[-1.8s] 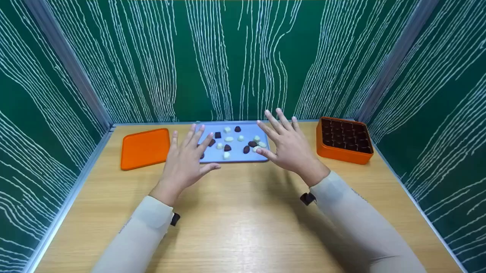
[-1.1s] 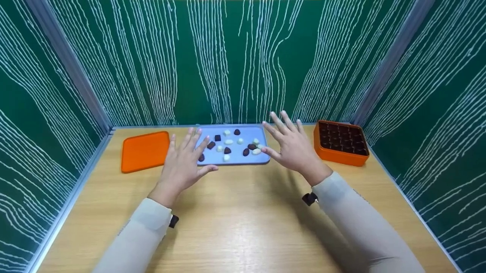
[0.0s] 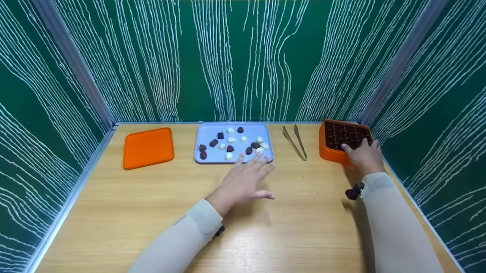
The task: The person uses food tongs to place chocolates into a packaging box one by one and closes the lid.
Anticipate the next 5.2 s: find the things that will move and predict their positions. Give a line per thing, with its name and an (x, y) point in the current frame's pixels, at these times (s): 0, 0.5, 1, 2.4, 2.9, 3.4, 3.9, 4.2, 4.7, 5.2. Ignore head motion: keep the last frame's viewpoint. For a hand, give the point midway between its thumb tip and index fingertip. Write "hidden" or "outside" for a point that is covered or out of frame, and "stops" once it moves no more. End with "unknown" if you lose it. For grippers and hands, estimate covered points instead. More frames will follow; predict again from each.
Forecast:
orange box with brown compartment insert: (345, 141) (343, 151) (340, 170) (264, 186) (239, 188) (233, 188) stops
left hand: (285, 178) (294, 185) (300, 192) (251, 177) (231, 184) (224, 183) stops
right hand: (365, 139) (367, 155) (362, 172) (302, 183) (277, 182) (270, 181) (276, 170) (295, 144) (300, 145) (308, 145)

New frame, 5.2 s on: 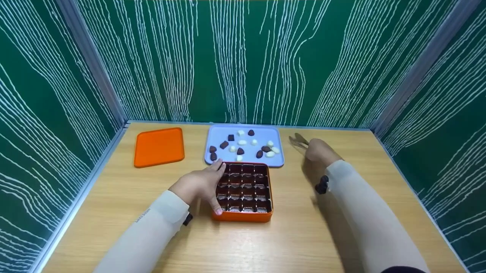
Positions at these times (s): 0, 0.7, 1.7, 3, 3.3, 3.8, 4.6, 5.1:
metal food tongs: (304, 144) (285, 143) (278, 148) (261, 167) (260, 168) (266, 157) (284, 145) (283, 147)
white oval chocolate: (270, 154) (270, 154) (270, 155) (258, 171) (258, 173) stops
right hand: (320, 152) (302, 145) (297, 142) (277, 159) (276, 160) (284, 156) (296, 145) (298, 146)

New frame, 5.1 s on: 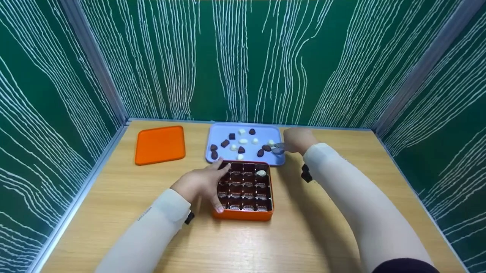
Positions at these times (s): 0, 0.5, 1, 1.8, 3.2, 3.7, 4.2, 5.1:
metal food tongs: (284, 146) (276, 143) (256, 163) (251, 167) (277, 141) (281, 146) (280, 147) (245, 161)
white oval chocolate: (276, 149) (267, 146) (248, 168) (248, 172) stops
small white chocolate: (271, 142) (271, 142) (271, 142) (271, 142) (271, 142) (275, 149) (275, 149) (238, 165)
right hand: (300, 145) (293, 144) (275, 159) (266, 162) (293, 145) (298, 148) (295, 146) (264, 161)

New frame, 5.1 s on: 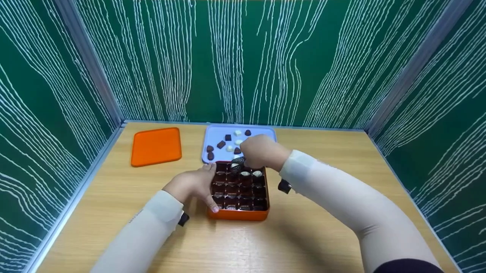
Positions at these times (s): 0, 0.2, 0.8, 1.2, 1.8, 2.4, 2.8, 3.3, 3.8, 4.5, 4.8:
metal food tongs: (241, 161) (239, 163) (233, 172) (235, 171) (235, 164) (244, 139) (248, 148) (243, 153) (252, 153) (248, 146) (235, 150)
small white chocolate: (235, 165) (233, 167) (233, 174) hidden hidden (232, 173) stops
rounded white chocolate: (236, 157) (236, 157) (236, 157) (236, 157) (236, 157) (236, 157) (236, 157) (236, 157) (247, 156) (241, 149) (229, 155)
right hand: (260, 161) (257, 159) (248, 158) (251, 160) (250, 159) (259, 141) (262, 150) (259, 154) (267, 153) (262, 147) (252, 151)

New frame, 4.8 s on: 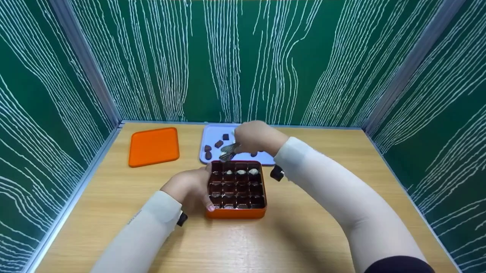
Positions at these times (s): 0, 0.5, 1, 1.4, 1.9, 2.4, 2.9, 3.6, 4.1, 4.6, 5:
metal food tongs: (232, 149) (222, 160) (220, 163) (218, 164) (228, 148) (255, 140) (266, 144) (264, 146) (266, 146) (260, 169) (255, 173)
rounded white chocolate: (226, 154) (216, 165) (216, 168) (216, 169) stops
dark oval chocolate: (259, 148) (259, 148) (259, 148) (259, 148) (259, 148) (259, 148) (259, 148) (259, 149) (259, 149) (251, 175) (253, 180)
right hand: (249, 150) (239, 158) (237, 157) (237, 156) (243, 148) (268, 140) (279, 145) (278, 146) (282, 148) (278, 167) (273, 170)

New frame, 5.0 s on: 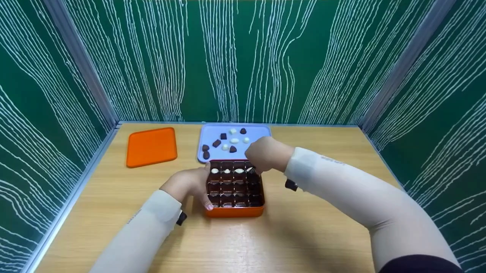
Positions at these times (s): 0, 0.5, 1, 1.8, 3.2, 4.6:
metal food tongs: (254, 171) (254, 172) (262, 146) (257, 149) (261, 143) (240, 179)
dark oval chocolate: (251, 151) (251, 151) (251, 151) (252, 151) (254, 147) (240, 182)
right hand: (271, 168) (271, 168) (277, 146) (272, 148) (277, 142) (253, 165)

